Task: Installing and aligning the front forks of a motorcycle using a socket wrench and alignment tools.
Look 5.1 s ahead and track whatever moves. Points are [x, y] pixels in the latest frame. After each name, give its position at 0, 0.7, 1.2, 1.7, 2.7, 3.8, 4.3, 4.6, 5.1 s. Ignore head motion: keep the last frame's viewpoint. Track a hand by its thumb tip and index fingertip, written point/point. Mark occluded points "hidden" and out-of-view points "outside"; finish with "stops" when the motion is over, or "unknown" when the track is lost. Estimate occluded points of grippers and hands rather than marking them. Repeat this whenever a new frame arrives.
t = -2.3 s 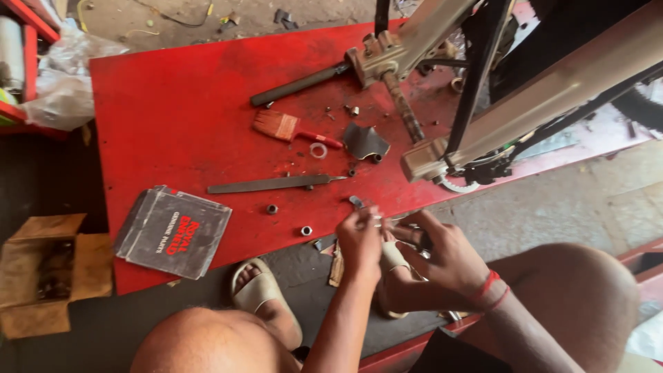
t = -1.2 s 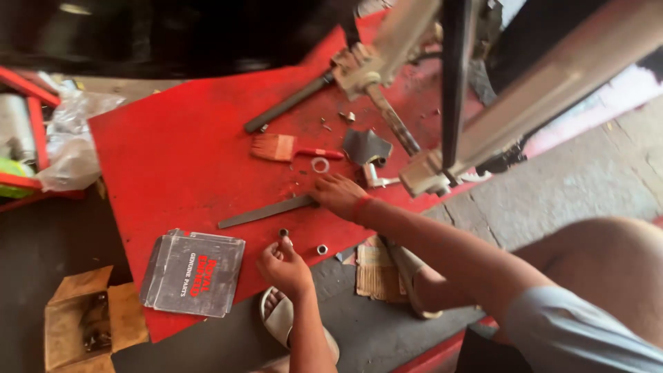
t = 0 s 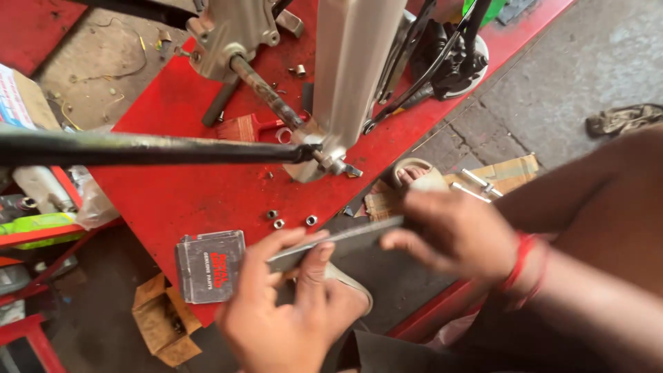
flat metal file: [357, 234] [371, 164] [367, 162] [348, 172] [340, 188] [399, 232] [387, 220] [380, 212] [368, 200]
left hand: [328, 247]/[306, 236] [335, 215]/[285, 174] [343, 206]/[287, 166] [343, 202]/[283, 165] [344, 211]/[282, 167] [324, 192]/[281, 162] unknown
right hand: [387, 245]/[408, 224] [363, 188]/[372, 148] [363, 184]/[408, 157] [356, 188]/[391, 154] [349, 199]/[399, 172] [390, 267]/[432, 213] unknown

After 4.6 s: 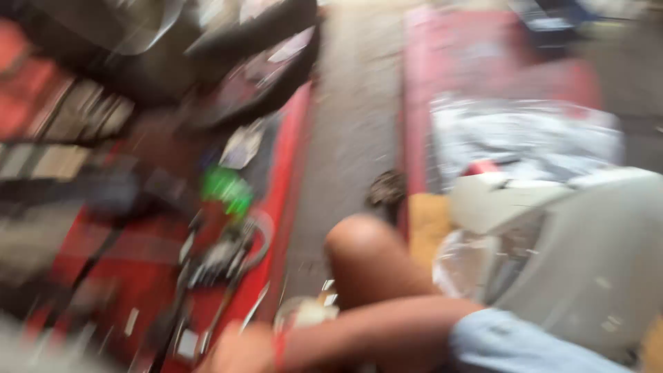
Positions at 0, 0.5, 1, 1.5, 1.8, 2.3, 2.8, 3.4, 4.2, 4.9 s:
flat metal file: outside outside [203, 372] outside [204, 368] outside [203, 372] outside outside [216, 357]
left hand: [251, 356]/[210, 341] outside outside outside outside outside outside outside outside outside

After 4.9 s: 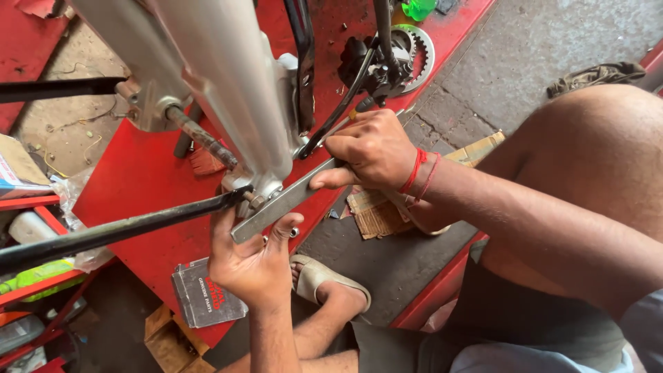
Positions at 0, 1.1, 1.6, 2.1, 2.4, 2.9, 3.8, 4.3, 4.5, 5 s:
flat metal file: [316, 179] [312, 186] [310, 181] [309, 172] [296, 187] [294, 186] [353, 225] [353, 237] [347, 231] [332, 199]
left hand: [291, 213]/[248, 196] [310, 228]/[234, 181] [293, 213]/[246, 186] [286, 213]/[244, 190] [286, 212]/[239, 187] [288, 209]/[235, 188] [286, 216]/[227, 189] [271, 195]/[221, 185] [281, 189]/[223, 187] [286, 207]/[236, 189]
right hand: [315, 194]/[358, 161] [311, 200]/[358, 165] [305, 195]/[357, 158] [301, 192]/[347, 159] [290, 205]/[342, 167] [290, 205]/[341, 168] [349, 254]/[383, 203] [341, 279]/[378, 219] [338, 272]/[373, 213] [322, 224]/[363, 183]

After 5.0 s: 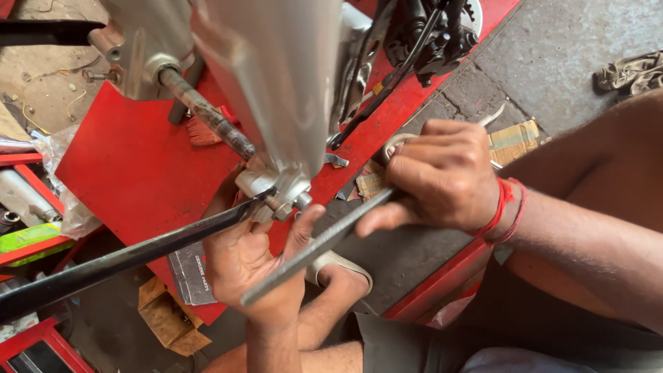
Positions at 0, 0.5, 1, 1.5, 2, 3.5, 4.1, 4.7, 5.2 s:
flat metal file: [373, 205] [365, 168] [358, 173] [359, 168] [332, 184] [324, 183] [316, 196] [346, 179] [305, 206]
left hand: [315, 213]/[255, 192] [326, 223]/[264, 195] [312, 217]/[255, 195] [315, 221]/[260, 199] [306, 219]/[261, 195] [283, 222]/[245, 206] [289, 225]/[248, 206] [286, 221]/[249, 202] [280, 222]/[256, 205]
right hand: [359, 237]/[413, 188] [349, 201]/[417, 162] [333, 204]/[401, 160] [337, 206]/[401, 156] [324, 215]/[388, 167] [324, 206]/[384, 164] [315, 221]/[372, 175] [328, 210]/[393, 170] [305, 224]/[370, 182]

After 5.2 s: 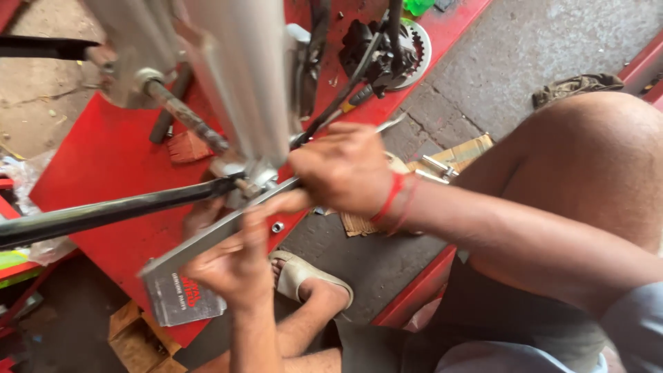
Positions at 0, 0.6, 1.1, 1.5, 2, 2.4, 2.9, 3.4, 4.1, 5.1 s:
flat metal file: [275, 195] [300, 185] [321, 181] [289, 189] [300, 177] [305, 181] [280, 189] [296, 176] [290, 182] [285, 185]
left hand: [253, 208]/[232, 195] [268, 225]/[219, 195] [301, 230]/[227, 194] [281, 212]/[233, 198] [263, 211]/[233, 206] [261, 212]/[238, 203] [261, 205]/[253, 204] [250, 209]/[233, 200] [252, 209]/[233, 197] [267, 213]/[237, 204]
right hand: [276, 211]/[330, 174] [290, 213]/[342, 177] [310, 208]/[360, 174] [295, 207]/[345, 168] [293, 204]/[345, 168] [297, 204]/[347, 170] [285, 205]/[341, 173] [285, 207]/[338, 169] [286, 202]/[335, 167] [288, 210]/[336, 170]

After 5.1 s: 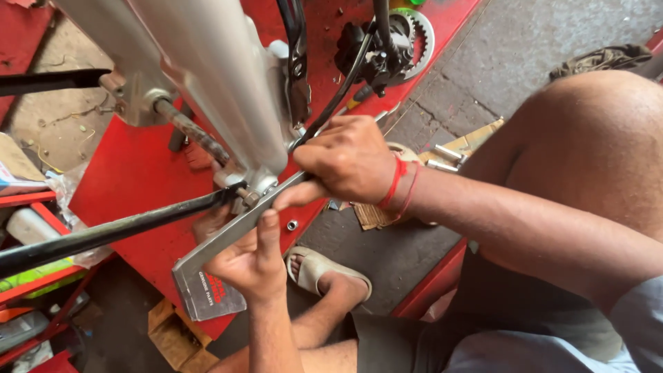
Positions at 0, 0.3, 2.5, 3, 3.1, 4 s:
flat metal file: [282, 191] [291, 187] [377, 135] [340, 138] [337, 135] [332, 143]
left hand: [268, 218]/[239, 211] [271, 215]/[251, 210] [296, 158]/[271, 148] [299, 179]/[247, 163] [301, 179]/[250, 162] [298, 175]/[251, 162]
right hand: [287, 214]/[331, 171] [291, 208]/[339, 170] [383, 153]/[405, 120] [328, 170]/[371, 127] [322, 164]/[368, 125] [323, 169]/[360, 133]

